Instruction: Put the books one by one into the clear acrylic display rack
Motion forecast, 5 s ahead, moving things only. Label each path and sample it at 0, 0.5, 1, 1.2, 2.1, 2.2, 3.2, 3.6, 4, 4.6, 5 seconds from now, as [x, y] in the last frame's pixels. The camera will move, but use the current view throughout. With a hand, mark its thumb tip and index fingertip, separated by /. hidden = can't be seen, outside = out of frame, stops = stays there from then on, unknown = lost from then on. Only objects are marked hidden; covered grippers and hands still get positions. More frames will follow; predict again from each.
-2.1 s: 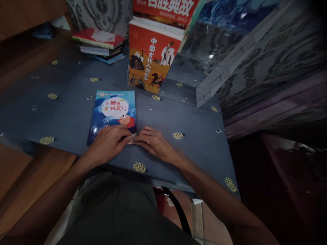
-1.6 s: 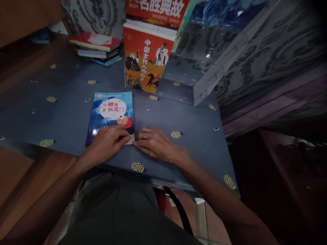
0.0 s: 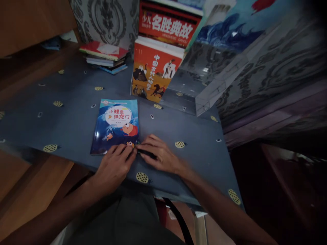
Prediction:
blue picture book with orange carp: [116, 125] [117, 125] [117, 125] [117, 125] [122, 122] [127, 124] [127, 117] [125, 117] [123, 117] [118, 127] [129, 126]
left hand: [126, 158]/[137, 150] [123, 136]/[127, 136] [101, 124]/[92, 113] [95, 127]/[96, 125] [116, 134]/[107, 127] [116, 137]/[106, 124] [129, 144]/[120, 155] [134, 144]/[127, 148] [132, 141]/[124, 143] [129, 147]/[126, 149] [123, 144]/[126, 144]
right hand: [141, 154]/[134, 150] [139, 155]/[132, 153] [141, 155]/[133, 151] [142, 154]/[133, 150] [142, 154]/[134, 149] [142, 155]/[134, 150] [137, 160]/[128, 152] [136, 158]/[130, 155] [137, 156]/[128, 150] [126, 144]/[129, 159] [141, 144]/[148, 152]

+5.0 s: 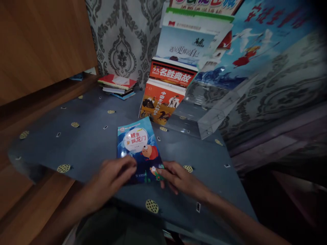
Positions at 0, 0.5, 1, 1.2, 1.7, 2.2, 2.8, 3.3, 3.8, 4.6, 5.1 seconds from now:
blue picture book with orange carp: [138, 150] [130, 163] [129, 163] [129, 163] [129, 164] [132, 162] [128, 159] [128, 157] [127, 143] stops
left hand: [136, 170]/[138, 169] [128, 143]/[132, 141] [125, 142]/[129, 141] [125, 142]/[130, 140] [125, 142]/[130, 137] [100, 144]/[100, 139] [120, 162]/[120, 146] [124, 165]/[122, 144] [121, 151]/[120, 135] [122, 161]/[123, 150] [122, 158]/[121, 148]
right hand: [152, 169]/[158, 177] [157, 158]/[166, 164] [156, 155]/[160, 157] [156, 156]/[160, 156] [155, 158]/[164, 161] [155, 168]/[165, 172] [140, 177]/[144, 177] [144, 178]/[149, 179] [143, 163]/[144, 164] [142, 164]/[148, 168] [142, 165]/[147, 168]

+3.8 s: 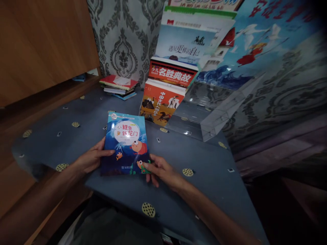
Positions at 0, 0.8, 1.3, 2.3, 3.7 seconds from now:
blue picture book with orange carp: [126, 143] [125, 141] [125, 142] [125, 150] [129, 155]
left hand: [118, 151]/[119, 135] [119, 161]/[121, 150] [118, 158]/[119, 148] [140, 174]/[139, 179] [139, 193]/[142, 196]
right hand: [140, 164]/[142, 165] [140, 164]/[146, 169] [139, 166]/[145, 169] [139, 167]/[140, 175] [141, 173]/[137, 162]

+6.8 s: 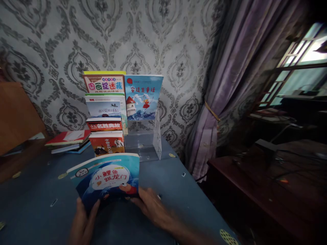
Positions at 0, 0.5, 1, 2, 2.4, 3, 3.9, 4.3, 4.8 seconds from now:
blue picture book with orange carp: [107, 180] [115, 174] [149, 138] [148, 98] [145, 99] [144, 98] [144, 99] [145, 99] [148, 94]
right hand: [130, 200]/[123, 186] [134, 190]/[129, 185] [151, 158]/[150, 157] [154, 118]/[153, 116] [153, 119]/[152, 117] [152, 118]/[152, 117] [151, 119]/[154, 121] [151, 118]/[153, 118] [152, 114]/[152, 114]

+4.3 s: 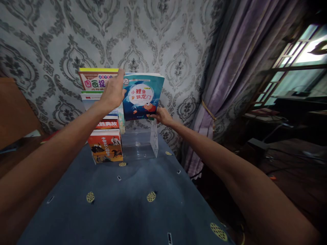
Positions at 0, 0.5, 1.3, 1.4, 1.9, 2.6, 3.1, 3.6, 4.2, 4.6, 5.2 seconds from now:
blue picture book with orange carp: [142, 97] [145, 92] [139, 99] [137, 100] [135, 100] [136, 105] [137, 111] [141, 110] stops
left hand: [125, 91]/[128, 76] [127, 85]/[133, 70] [127, 88]/[126, 80] [124, 90]/[125, 84] [122, 83]/[121, 79] [120, 90]/[123, 86] [125, 96]/[127, 93] [129, 95]/[131, 92] [132, 95]/[131, 91] [128, 94]/[130, 90] [126, 94]/[127, 90]

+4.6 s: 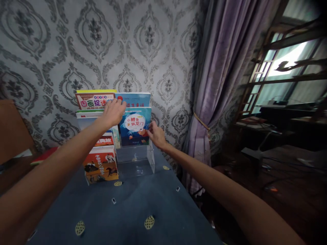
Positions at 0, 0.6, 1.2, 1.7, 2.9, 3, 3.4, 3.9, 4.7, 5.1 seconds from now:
thin red book with white panel: [45, 156] [45, 156] [45, 156] [45, 156] [45, 156] [45, 156] [50, 151] [48, 152] [7, 215] outside
left hand: [121, 111]/[123, 108] [119, 112]/[121, 107] [104, 108]/[110, 108] [93, 142]/[100, 141] [67, 161]/[67, 156] [72, 159]/[70, 153] [76, 156]/[73, 151] [75, 156]/[73, 154] [49, 223]/[53, 225] outside
right hand: [147, 130]/[146, 127] [141, 137]/[137, 134] [139, 138]/[135, 134] [139, 139]/[134, 137] [129, 174]/[124, 176] [124, 184]/[118, 188] [122, 189]/[117, 194] [121, 188]/[117, 194] [120, 193]/[115, 198] [95, 218]/[87, 221]

